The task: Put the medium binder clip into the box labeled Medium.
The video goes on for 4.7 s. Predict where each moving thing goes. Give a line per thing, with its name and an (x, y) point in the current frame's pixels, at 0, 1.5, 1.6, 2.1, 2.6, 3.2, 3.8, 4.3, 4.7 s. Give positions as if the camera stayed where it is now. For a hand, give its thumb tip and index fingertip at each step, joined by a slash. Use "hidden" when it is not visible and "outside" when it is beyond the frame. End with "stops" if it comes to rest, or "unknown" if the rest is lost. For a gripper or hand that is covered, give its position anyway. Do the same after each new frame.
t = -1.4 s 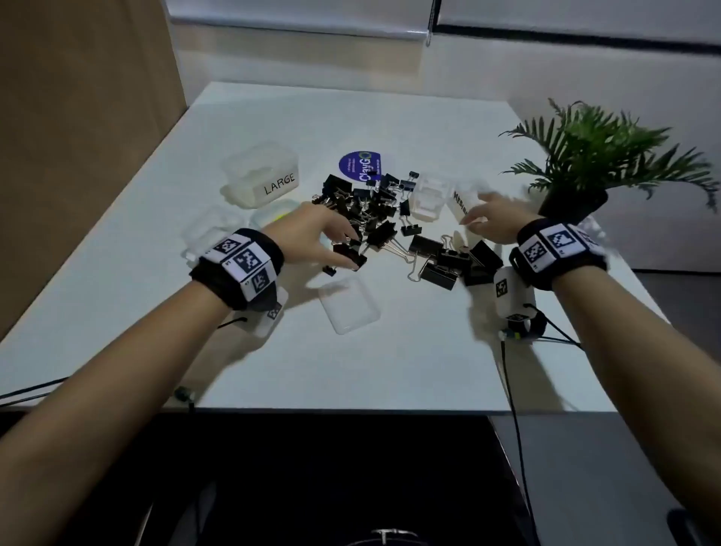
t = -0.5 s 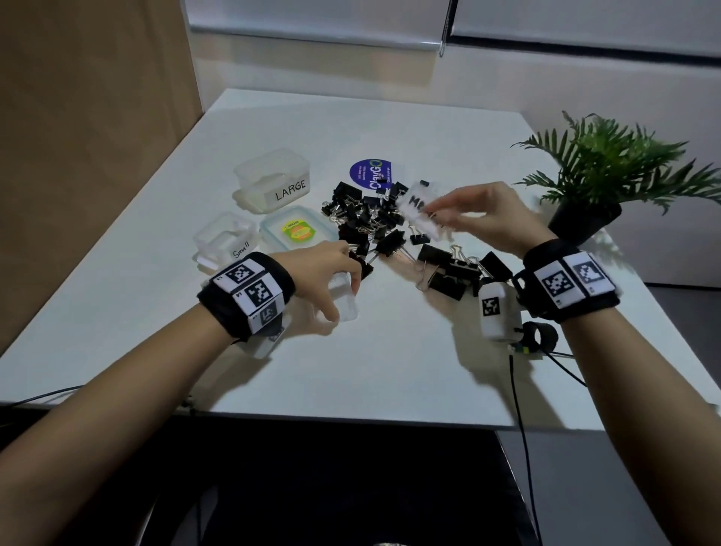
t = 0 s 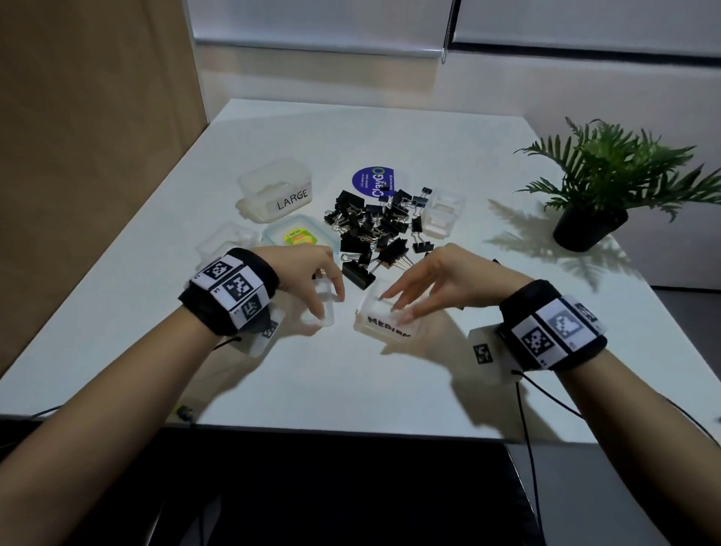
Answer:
medium black binder clip: hidden hidden hidden hidden (381, 223) (372, 230) (361, 225) (366, 255) (383, 288)
medium black binder clip: hidden (415, 256) (414, 257) (414, 256) (421, 250) (431, 234) (419, 261) (412, 271) (409, 287)
left hand: (326, 316)/(344, 298) (395, 295)/(376, 265) (396, 252)/(377, 251) (380, 253)/(392, 235) (373, 234)/(381, 232) (370, 230)/(364, 220) (366, 234)/(354, 230) (374, 267)/(374, 257) (396, 305)/(385, 287)
right hand: (404, 320)/(387, 299) (424, 262)/(420, 249) (423, 262)/(420, 250) (424, 263)/(421, 253) (418, 250)/(415, 234) (437, 234)/(444, 234) (411, 278)/(414, 270) (403, 275)/(407, 278) (403, 298)/(407, 285)

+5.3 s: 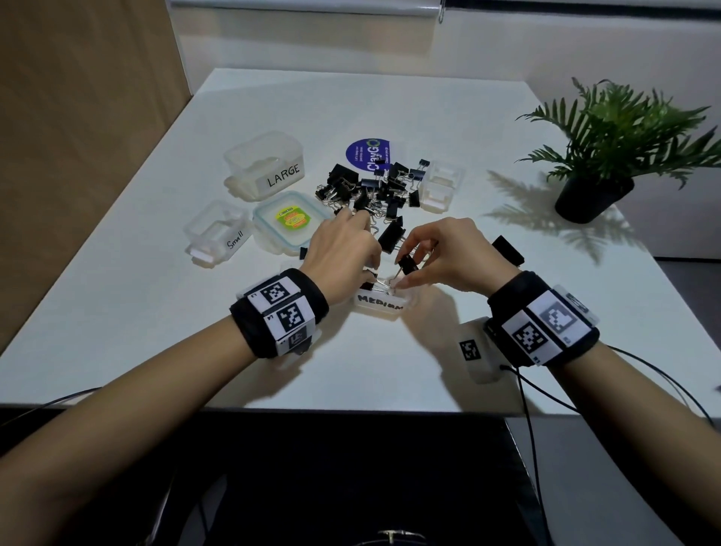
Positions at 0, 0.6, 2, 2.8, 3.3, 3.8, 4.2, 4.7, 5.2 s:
medium black binder clip: (368, 274) (361, 284) (360, 288) (364, 287) (365, 289) (369, 293) stops
medium black binder clip: (407, 265) (399, 277) (389, 290) (392, 295) (389, 299) (390, 297) stops
left hand: (379, 275)/(379, 263) (356, 283)/(362, 283) (364, 292)/(363, 279) (364, 296)/(362, 282) (358, 292)/(364, 282) (364, 293)/(367, 283) (368, 298)/(370, 284) (357, 285)/(366, 273) (363, 294)/(368, 260)
right hand: (392, 289)/(398, 262) (396, 296)/(399, 274) (387, 290)/(394, 276) (381, 281)/(401, 277) (382, 304)/(391, 294) (395, 294)/(396, 291) (390, 306)/(407, 257) (404, 290)/(406, 253) (397, 298)/(405, 256)

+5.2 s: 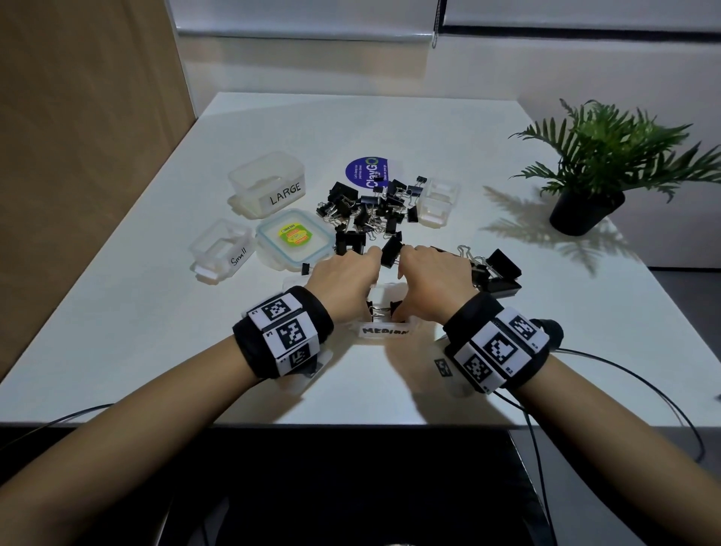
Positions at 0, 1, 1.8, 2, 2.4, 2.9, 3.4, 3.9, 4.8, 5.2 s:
medium black binder clip: hidden hidden (351, 206) (362, 238) (375, 292) (375, 299) (369, 300) (371, 298) (373, 299) (364, 298)
medium black binder clip: hidden hidden (409, 213) (409, 239) (410, 290) (403, 292) (395, 299) (396, 297) stops
left hand: (365, 308)/(369, 275) (354, 217)/(370, 202) (353, 219)/(349, 198) (366, 252)/(361, 229) (374, 308)/(370, 281) (366, 299)/(374, 278) (355, 296)/(359, 282) (370, 299)/(369, 284) (372, 298)/(374, 282) (382, 292)/(377, 267)
right hand: (398, 311)/(405, 270) (395, 221)/(391, 211) (408, 225)/(406, 206) (410, 253)/(406, 224) (410, 307)/(401, 264) (410, 295)/(390, 263) (387, 309)/(383, 263) (385, 303)/(394, 263) (390, 310)/(403, 256) (391, 291)/(411, 232)

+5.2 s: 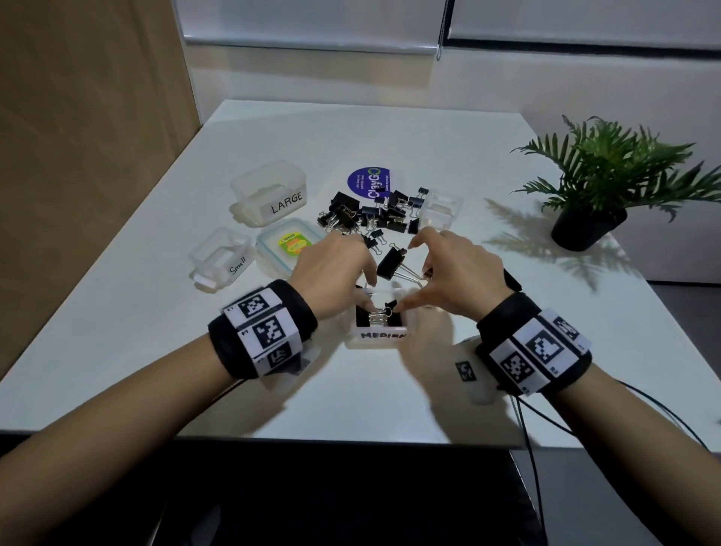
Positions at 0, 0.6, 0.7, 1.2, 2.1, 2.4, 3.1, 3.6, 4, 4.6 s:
medium black binder clip: hidden hidden hidden hidden hidden hidden (381, 240) (384, 219) (382, 219) (373, 228)
medium black binder clip: hidden hidden hidden hidden hidden (413, 239) (426, 243) stops
left hand: (380, 308)/(376, 281) (362, 218)/(368, 218) (359, 211)/(372, 218) (396, 236)/(382, 226) (397, 242)/(388, 229) (394, 232)/(386, 231) (387, 243)/(383, 234) (391, 233)/(390, 208) (388, 236)/(380, 210) (379, 245)/(366, 229)
right hand: (389, 306)/(410, 246) (417, 226)/(403, 225) (416, 226)/(402, 224) (406, 245)/(411, 226) (399, 244)/(420, 237) (410, 248)/(416, 236) (433, 252)/(422, 237) (407, 206)/(407, 231) (399, 211)/(406, 223) (394, 216)/(402, 226)

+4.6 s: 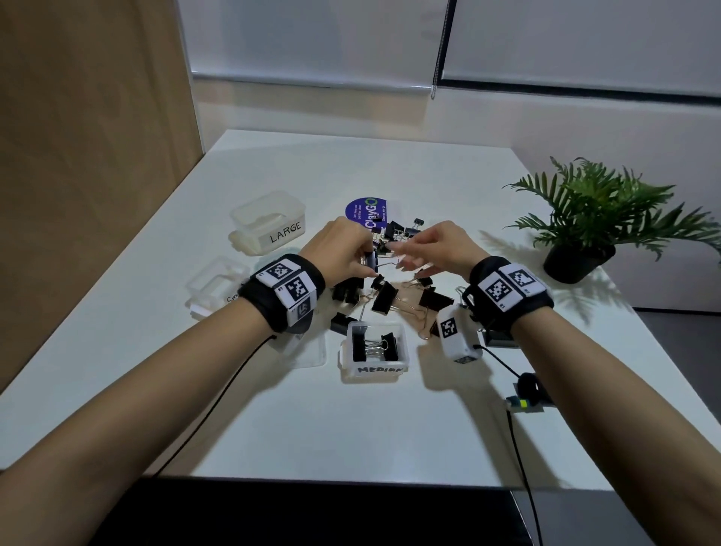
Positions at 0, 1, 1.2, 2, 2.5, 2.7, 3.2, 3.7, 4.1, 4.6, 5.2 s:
medium black binder clip: (371, 259) (359, 311) (360, 333) (362, 330) (359, 327) (359, 325) (359, 324) (362, 328) (363, 326) (364, 326) (362, 334)
medium black binder clip: (425, 279) (435, 274) (435, 282) (402, 311) (389, 338) (387, 338) (387, 339) (392, 333) stops
left hand: (377, 276)/(364, 260) (369, 328)/(359, 305) (366, 351)/(361, 326) (358, 339)/(354, 321) (361, 340)/(359, 318) (362, 338)/(362, 318) (364, 342)/(361, 312) (365, 345)/(364, 305) (366, 341)/(365, 304) (363, 342)/(367, 305) (351, 285)/(333, 265)
right hand: (392, 248)/(399, 257) (433, 285)/(431, 274) (431, 294)/(431, 287) (410, 316)/(401, 307) (395, 338)/(390, 330) (392, 337)/(386, 329) (386, 338)/(389, 334) (388, 338)/(394, 315) (395, 342)/(395, 317) (392, 336)/(394, 312) (397, 295)/(422, 281)

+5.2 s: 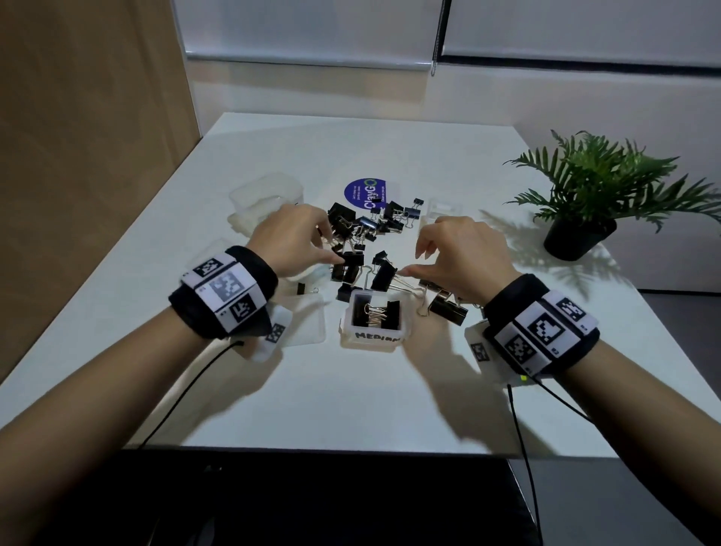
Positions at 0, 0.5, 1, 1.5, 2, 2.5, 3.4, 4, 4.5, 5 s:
medium black binder clip: hidden hidden hidden hidden (386, 222) (373, 218) (354, 267) (362, 312) (361, 316) (365, 320)
medium black binder clip: hidden hidden hidden hidden (409, 211) (404, 224) (423, 237) (402, 283) (386, 309) (379, 319)
left hand: (348, 262)/(330, 243) (343, 210)/(348, 212) (358, 214)/(369, 213) (389, 232)/(379, 217) (385, 238)/(383, 217) (372, 229)/(372, 217) (360, 275)/(351, 263) (372, 315)/(367, 307) (368, 323)/(366, 314) (361, 324)/(362, 318)
right hand: (394, 272)/(419, 258) (422, 220)/(409, 231) (413, 220)/(397, 220) (428, 223)/(415, 224) (416, 216)/(413, 215) (409, 229)/(409, 215) (423, 250)/(425, 238) (398, 302)/(401, 277) (392, 310)/(384, 302) (391, 321)/(382, 318)

